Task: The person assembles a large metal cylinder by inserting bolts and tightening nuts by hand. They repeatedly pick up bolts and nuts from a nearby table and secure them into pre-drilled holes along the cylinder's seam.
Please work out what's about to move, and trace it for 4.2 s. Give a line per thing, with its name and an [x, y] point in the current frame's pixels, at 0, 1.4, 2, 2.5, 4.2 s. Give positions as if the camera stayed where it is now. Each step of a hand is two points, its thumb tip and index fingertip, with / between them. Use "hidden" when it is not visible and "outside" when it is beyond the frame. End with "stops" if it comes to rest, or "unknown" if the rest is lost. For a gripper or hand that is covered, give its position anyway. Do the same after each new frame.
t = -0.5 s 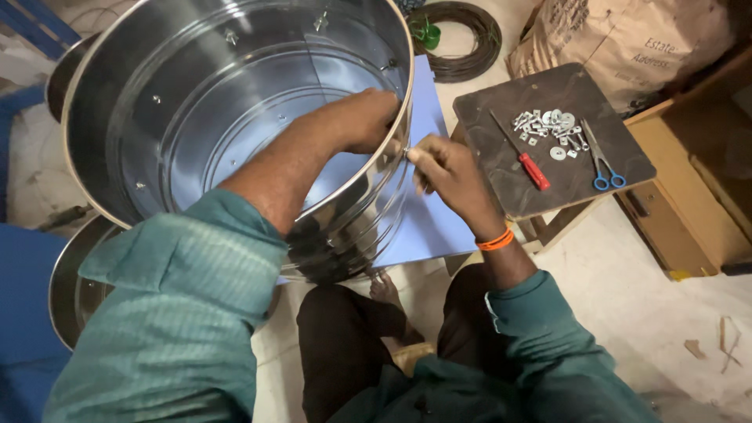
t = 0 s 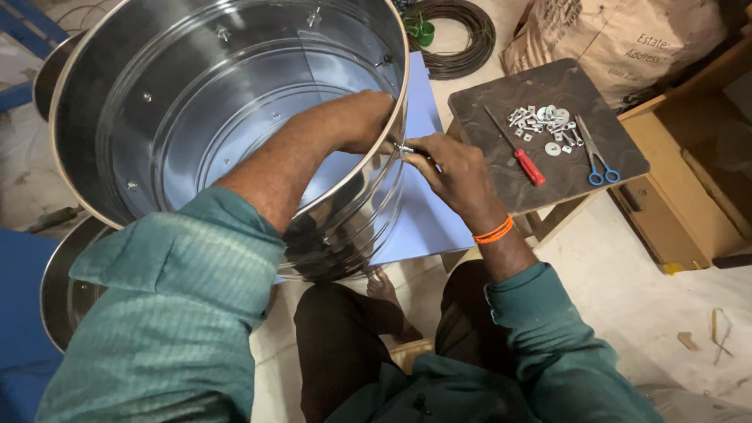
large steel cylinder: [239, 135] [227, 134] [225, 131] [227, 132] [242, 164]
small metal wrench: [421, 155] [408, 153] [419, 166] [410, 156] [417, 238]
left hand: [392, 152]/[391, 135] [385, 148]/[383, 144] [385, 145]/[381, 140] [382, 153]/[380, 148] [310, 92]/[288, 74]
right hand: [406, 158]/[413, 142] [407, 161]/[413, 150] [403, 141]/[408, 169] [405, 141]/[419, 167] [406, 214]/[403, 231]

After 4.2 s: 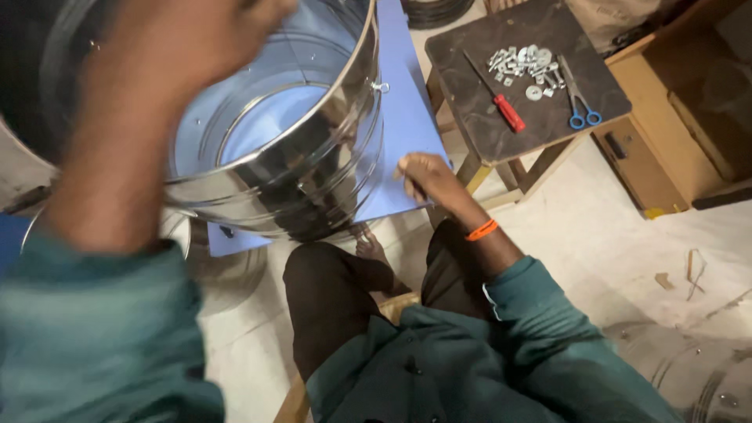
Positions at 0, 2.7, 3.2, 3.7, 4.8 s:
large steel cylinder: [223, 112] [271, 108] stops
left hand: [282, 12]/outside [405, 293]/[410, 279] [406, 292]/[407, 281] [406, 279]/[409, 266] [417, 232]/[416, 234]

